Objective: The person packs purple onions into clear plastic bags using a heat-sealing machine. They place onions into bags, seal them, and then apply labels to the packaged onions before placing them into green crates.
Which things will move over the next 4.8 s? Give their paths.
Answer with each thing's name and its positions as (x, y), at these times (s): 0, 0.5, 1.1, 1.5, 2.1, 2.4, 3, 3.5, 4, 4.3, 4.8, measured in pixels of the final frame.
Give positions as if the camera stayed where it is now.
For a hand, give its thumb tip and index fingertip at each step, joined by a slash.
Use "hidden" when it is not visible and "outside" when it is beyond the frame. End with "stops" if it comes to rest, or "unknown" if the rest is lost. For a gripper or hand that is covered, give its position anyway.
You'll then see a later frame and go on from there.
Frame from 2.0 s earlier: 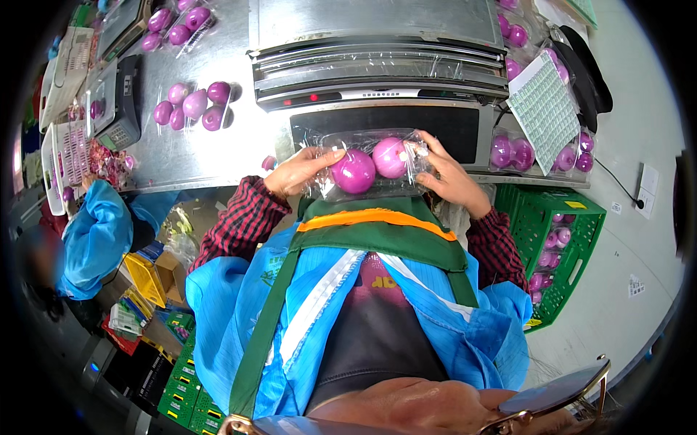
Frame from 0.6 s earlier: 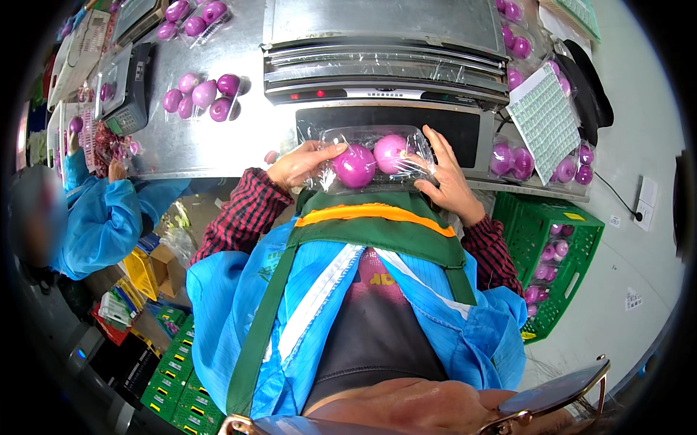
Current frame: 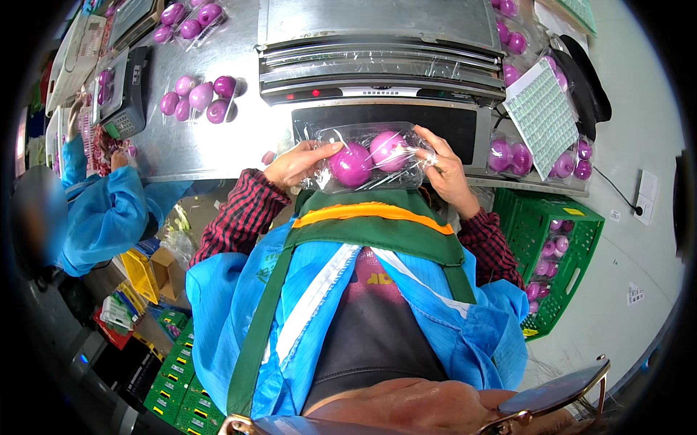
clear pack of two purple onions: (368, 158) (368, 158) (368, 158) (369, 157) (370, 155) (370, 159) (373, 169) (370, 175) (405, 209) (400, 186) (429, 222)
left hand: (340, 144)/(345, 153) (339, 144)/(344, 152) (338, 147)/(343, 151) (338, 146)/(345, 151) (319, 177)/(321, 182) (288, 165)/(307, 157) (269, 167)/(280, 172) (359, 191)/(367, 186) (366, 199)/(378, 180) (365, 153)/(376, 168) (426, 187)/(428, 190)
right hand: (424, 165)/(410, 149) (411, 161)/(405, 144) (414, 156)/(411, 148) (452, 167)/(449, 164) (437, 157)/(431, 159) (444, 162)/(425, 167) (466, 163)/(455, 168) (382, 190)/(378, 185) (420, 160)/(383, 158) (512, 186)/(475, 163) (430, 202)/(434, 182)

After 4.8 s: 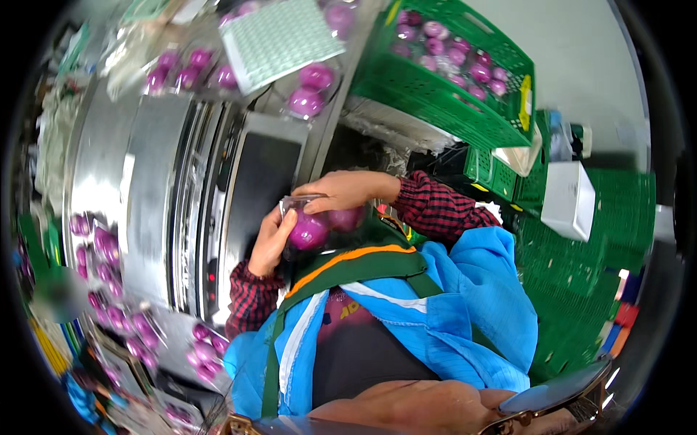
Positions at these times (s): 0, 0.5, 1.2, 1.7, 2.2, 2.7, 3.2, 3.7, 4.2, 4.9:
clear pack of two purple onions: (325, 223) (477, 99) (479, 120) (485, 119) stops
sheet of green and white labels: (280, 43) (280, 43) (280, 43) (280, 43) (275, 46) (290, 32) (403, 0) (457, 26) (487, 72) (473, 69)
left hand: (294, 213)/(305, 204) (325, 172)/(326, 163) (394, 104)/(390, 103) (362, 74)/(359, 75) (243, 44)/(223, 53) (251, 7)/(255, 13) outside (488, 28)/(478, 27) (503, 47)/(494, 48) (499, 57)/(487, 57)
right hand: (309, 214)/(298, 197) (495, 99)/(484, 98) (485, 116)/(490, 121) (472, 74)/(471, 70) (293, 9)/outside (333, 4)/(328, 3) outside (499, 45)/(499, 39) (465, 93)/(465, 85) (509, 76)/(500, 60)

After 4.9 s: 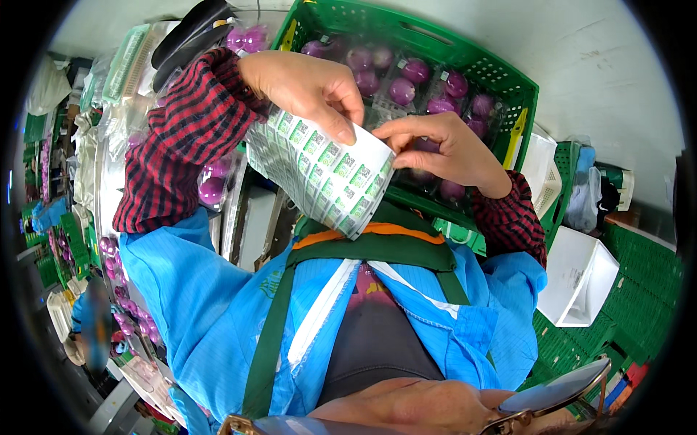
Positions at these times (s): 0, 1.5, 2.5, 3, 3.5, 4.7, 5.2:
sheet of green and white labels: (321, 169) (300, 172) (127, 79) (121, 117) (137, 134) stops
clear tray of three purple onions: hidden hidden hidden hidden hidden (167, 330) (168, 314)
left hand: (350, 147)/(340, 144) (316, 139)/(310, 143) (86, 112)/(90, 105) (108, 157)/(104, 156) (116, 150)/(116, 167) (199, 305)/(198, 301) (186, 318)/(188, 319)
right hand: (402, 167)/(378, 138) (459, 148)/(465, 143) (433, 142)/(434, 137) (367, 117)/(365, 113) (284, 123)/(287, 126) (195, 267)/(197, 267) (157, 298)/(156, 295)

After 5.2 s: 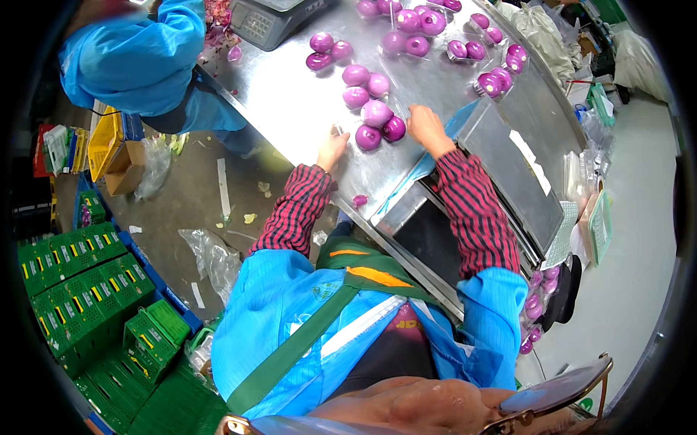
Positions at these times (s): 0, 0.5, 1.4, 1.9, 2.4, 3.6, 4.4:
clear tray of three purple onions: (378, 125) (376, 125) (543, 196) (542, 197) (539, 187) (542, 196) (521, 236)
clear plastic wrapping film: hidden hidden hidden hidden hidden (529, 229) (495, 233)
left hand: (348, 135)/(337, 122) (335, 132)/(332, 109) (514, 194)/(529, 163) (513, 196)/(526, 173) (508, 193)/(515, 161) (488, 190)/(490, 192) (496, 201)/(484, 205)
right hand: (410, 119)/(412, 114) (411, 124)/(410, 114) (530, 212)/(546, 203) (519, 208)/(542, 199) (529, 182)/(539, 168) (557, 264)/(558, 262) (519, 243)/(507, 237)

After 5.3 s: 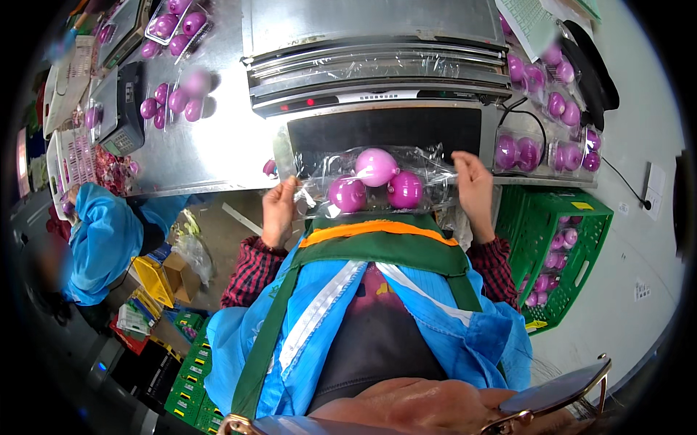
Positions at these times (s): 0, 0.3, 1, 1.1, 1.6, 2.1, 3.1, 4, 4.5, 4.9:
clear tray of three purple onions: (376, 183) (378, 189) (436, 225) (439, 209) (482, 173) (522, 172) (555, 164) (576, 169) (572, 183) (572, 183)
clear pack of two purple onions: (516, 152) (516, 152) (516, 152) (516, 152) (516, 152) (516, 152) (573, 201) (580, 213) (594, 222) (606, 230)
clear pack of two purple onions: (591, 151) (591, 151) (591, 151) (591, 151) (591, 151) (591, 151) (591, 151) (591, 151) (582, 142) (623, 207)
clear plastic wrapping film: (376, 183) (376, 188) (421, 212) (426, 196) hidden hidden hidden hidden hidden hidden
left hand: (292, 179)/(301, 186) (365, 180)/(371, 184) (399, 168)/(414, 179) (402, 154)/(414, 164) (429, 125)/(439, 126) (462, 129)/(467, 127) (502, 123)/(497, 116) (553, 140)/(547, 118) (582, 124)/(578, 115) (639, 205)/(642, 193)
right hand: (457, 162)/(452, 157) (386, 192)/(380, 187) (499, 226)/(473, 197) (498, 227)/(474, 192) (513, 190)/(510, 182) (540, 166)/(541, 172) (586, 216)/(585, 209) (593, 224)/(595, 224) (595, 150)/(586, 154) (615, 208)/(619, 206)

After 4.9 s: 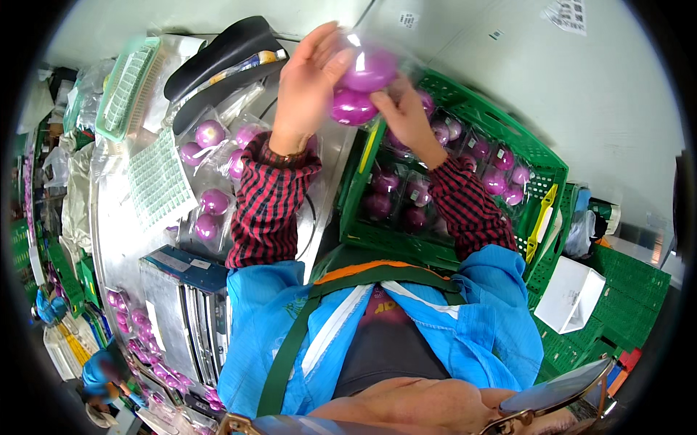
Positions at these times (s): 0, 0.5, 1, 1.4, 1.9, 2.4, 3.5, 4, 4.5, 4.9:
clear pack of two purple onions: (362, 85) (456, 137) (439, 131) (447, 134) (451, 136) (478, 148) (449, 139) (462, 143) (440, 128) (448, 132)
clear pack of two purple onions: (305, 152) (305, 152) (305, 152) (300, 147) (294, 151) (362, 161) (481, 157) (500, 168) (464, 148) (475, 148)
left hand: (346, 53)/(333, 27) (429, 154)/(405, 141) (305, 165)/(293, 156) (298, 155)/(278, 158) (280, 157)/(289, 155) (349, 187)/(349, 169) (435, 158)/(442, 162) (440, 159)/(447, 157) (418, 144)/(425, 150) (433, 155)/(438, 161)
right hand: (372, 94)/(380, 67) (480, 135)/(463, 134) (463, 125)/(452, 124) (469, 133)/(461, 132) (470, 145)/(467, 142) (429, 179)/(417, 154) (508, 159)/(498, 154) (527, 169)/(513, 160) (492, 150)/(485, 150) (501, 148)/(507, 142)

